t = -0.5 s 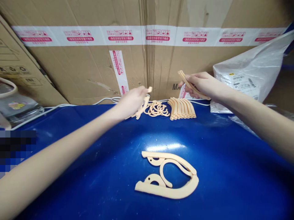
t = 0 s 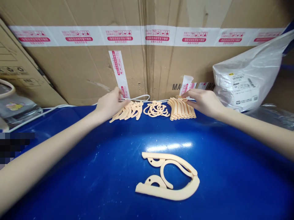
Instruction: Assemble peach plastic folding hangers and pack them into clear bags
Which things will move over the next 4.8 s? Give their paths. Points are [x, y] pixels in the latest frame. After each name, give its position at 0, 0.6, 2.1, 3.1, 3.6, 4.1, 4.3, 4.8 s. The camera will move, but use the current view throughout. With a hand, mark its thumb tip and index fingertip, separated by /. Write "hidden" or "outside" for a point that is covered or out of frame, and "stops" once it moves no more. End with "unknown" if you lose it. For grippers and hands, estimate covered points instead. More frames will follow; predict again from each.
peach folding hanger: [178, 192] [179, 188] [204, 133] [148, 117] [148, 109] [160, 97] [156, 114] [162, 108]
left hand: [132, 100]/[125, 98] [159, 161]/[152, 158] [135, 96]/[131, 98] [155, 117]/[169, 113] [162, 105]/[162, 110] [164, 97]/[158, 104] [165, 100]/[157, 103] [166, 94]/[161, 103]

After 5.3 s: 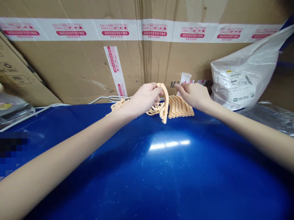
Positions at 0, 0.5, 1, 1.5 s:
peach folding hanger: [166, 101] [183, 89] [195, 112] [214, 102]
left hand: [161, 90]/[162, 97] [162, 82]/[161, 93] stops
right hand: [176, 85]/[178, 94] [171, 83]/[173, 86] [172, 88]/[175, 91] [184, 79]/[179, 87]

